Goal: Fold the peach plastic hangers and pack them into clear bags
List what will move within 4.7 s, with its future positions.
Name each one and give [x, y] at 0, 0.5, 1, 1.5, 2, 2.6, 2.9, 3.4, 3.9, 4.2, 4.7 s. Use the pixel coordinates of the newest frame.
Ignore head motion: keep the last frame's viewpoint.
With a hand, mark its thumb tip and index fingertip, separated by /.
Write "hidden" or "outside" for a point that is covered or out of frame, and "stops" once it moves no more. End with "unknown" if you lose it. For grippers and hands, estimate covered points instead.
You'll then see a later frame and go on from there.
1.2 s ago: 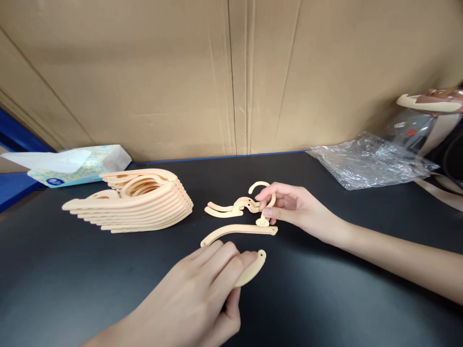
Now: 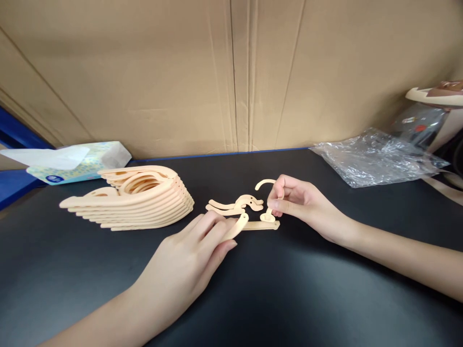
peach plastic hanger hook: [275, 191] [274, 189] [273, 190] [272, 191] [272, 190] [270, 192] [268, 195] [266, 196] [266, 200] [269, 195] [271, 191]
long peach hanger arm: [224, 238] [221, 248] [219, 248] [219, 244] [222, 235] [226, 236] [227, 237] [229, 238] [233, 247] [230, 242] [223, 235]
left hand: [229, 240]/[238, 231] [223, 247]/[226, 261] [216, 242]/[228, 244] [227, 242]/[232, 248] [227, 237]/[240, 234] [231, 241]/[246, 233] [227, 241]/[246, 233] [228, 245]/[246, 234] [236, 253]/[252, 243] [233, 248]/[251, 234] [229, 242]/[244, 224]
right hand: [266, 204]/[285, 203] [264, 206]/[271, 206] [264, 205]/[268, 207] [263, 210]/[262, 209] [264, 211]/[260, 209] [265, 210]/[259, 210] [264, 216]/[262, 217] [263, 218]/[260, 220] [259, 220]/[259, 222] [263, 212]/[261, 215] [264, 208]/[262, 211]

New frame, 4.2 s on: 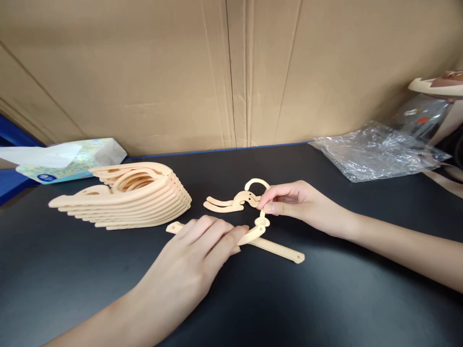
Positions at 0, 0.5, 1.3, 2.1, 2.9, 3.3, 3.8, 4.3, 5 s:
long peach hanger arm: [227, 240] [220, 232] [226, 235] [223, 233] stops
left hand: [231, 246]/[249, 231] [226, 240]/[242, 221] [228, 241]/[246, 226] [227, 239]/[244, 226] [226, 244]/[244, 231] [224, 242]/[245, 231] [222, 242]/[245, 228] [221, 241]/[242, 226] [221, 238]/[243, 220]

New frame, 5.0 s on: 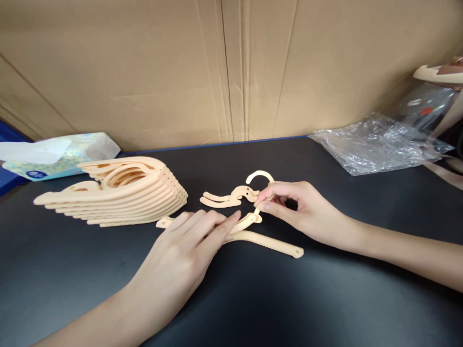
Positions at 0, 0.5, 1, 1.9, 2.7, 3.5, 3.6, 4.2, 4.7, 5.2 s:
peach plastic hanger hook: [271, 183] [273, 182] [259, 181] [235, 181] [230, 190] [239, 204] stops
long peach hanger arm: [217, 230] [216, 231] [220, 237] [215, 242] [191, 269] [189, 280] [190, 279] [194, 276] [195, 274] [196, 273]
long peach hanger arm: [266, 242] [266, 242] [261, 239] [259, 239] [265, 233] [261, 241] [261, 241] [257, 245] stops
left hand: [217, 235]/[240, 216] [219, 233]/[239, 214] [222, 241]/[244, 217] [230, 235]/[231, 193] [231, 222]/[236, 221] [235, 234]/[249, 236] [237, 236]/[247, 242] [238, 241]/[249, 242] [239, 246]/[249, 238] [237, 239]/[244, 262]
right hand: [256, 205]/[257, 212] [258, 203]/[257, 209] [263, 248]/[270, 251] [267, 229]/[251, 237] [255, 242]/[254, 233] [255, 244]/[265, 238] [254, 242]/[267, 239] [254, 249]/[259, 237] [255, 251]/[261, 241] [255, 250]/[257, 238]

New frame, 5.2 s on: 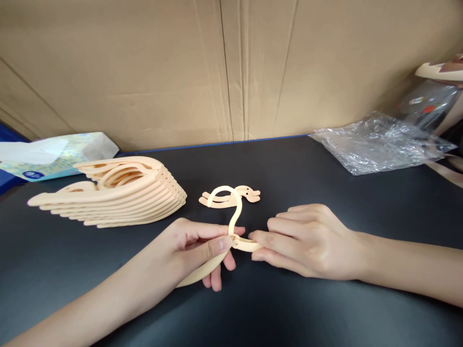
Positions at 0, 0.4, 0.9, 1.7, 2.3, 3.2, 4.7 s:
peach plastic hanger hook: [238, 204] [238, 205] [237, 206] [250, 215] [251, 214] [240, 213] [257, 178]
long peach hanger arm: [194, 276] [195, 275] [201, 275] [180, 261] [180, 261] [197, 264] [238, 241]
long peach hanger arm: [260, 248] [260, 246] [260, 245] [265, 238] [261, 218] [248, 219] [265, 177]
left hand: [236, 241]/[244, 264] [237, 240]/[238, 272] [239, 242]/[230, 272] [238, 258]/[220, 275] [239, 262]/[231, 270] [237, 267]/[234, 261] [228, 248]/[242, 238]
right hand: [255, 252]/[257, 239] [255, 250]/[257, 240] [254, 251]/[257, 241] [253, 254]/[264, 239] [255, 246]/[253, 230] [262, 235]/[240, 233] [274, 189]/[267, 180]

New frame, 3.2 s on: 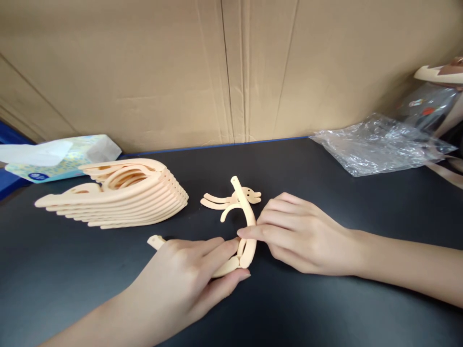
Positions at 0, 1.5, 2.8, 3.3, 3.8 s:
peach plastic hanger hook: [242, 214] [258, 179] [259, 184] [258, 190] [256, 186]
long peach hanger arm: [199, 264] [240, 242] [261, 222] [262, 220] [257, 223]
long peach hanger arm: [250, 220] [266, 179] [263, 178] stops
small curved peach hanger end piece: [229, 205] [229, 205] [223, 213] [211, 224] [227, 215]
small curved peach hanger end piece: [234, 196] [234, 196] [228, 202] [215, 209] [226, 207]
left hand: [239, 267]/[235, 261] [230, 248]/[243, 239] [229, 244]/[229, 213] [221, 246]/[213, 229] [222, 237]/[225, 209]
right hand: [263, 235]/[241, 234] [274, 189]/[268, 181] [284, 185]/[277, 189] [284, 186]/[280, 193] [280, 190]/[266, 193]

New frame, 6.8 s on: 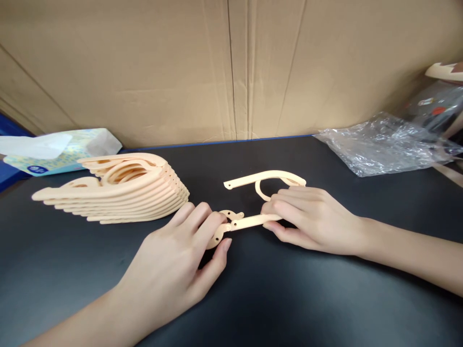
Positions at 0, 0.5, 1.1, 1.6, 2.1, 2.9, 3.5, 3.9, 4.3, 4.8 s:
peach plastic hanger hook: [258, 188] [260, 191] [258, 195] [257, 196] [256, 199] [255, 203] stops
long peach hanger arm: [263, 219] [262, 225] [261, 235] [262, 239] stops
long peach hanger arm: [265, 175] [266, 178] [263, 182] [263, 183] [262, 184] [261, 192] stops
small curved peach hanger end piece: [218, 234] [222, 227] [222, 241] [226, 252] [227, 252] [228, 252] [230, 250] hidden hidden hidden
left hand: [223, 239]/[224, 233] [222, 234]/[219, 243] [222, 243]/[217, 260] [237, 258]/[224, 258] [244, 264]/[215, 269] [242, 261]/[216, 264] [241, 256]/[221, 257] stops
right hand: [268, 217]/[273, 224] [268, 223]/[272, 228] [265, 237]/[275, 238] [265, 240]/[275, 241] [267, 243]/[272, 238] [269, 248]/[257, 239] [266, 246]/[254, 237] [268, 247]/[254, 240] [267, 247]/[255, 241] [267, 247]/[258, 243]

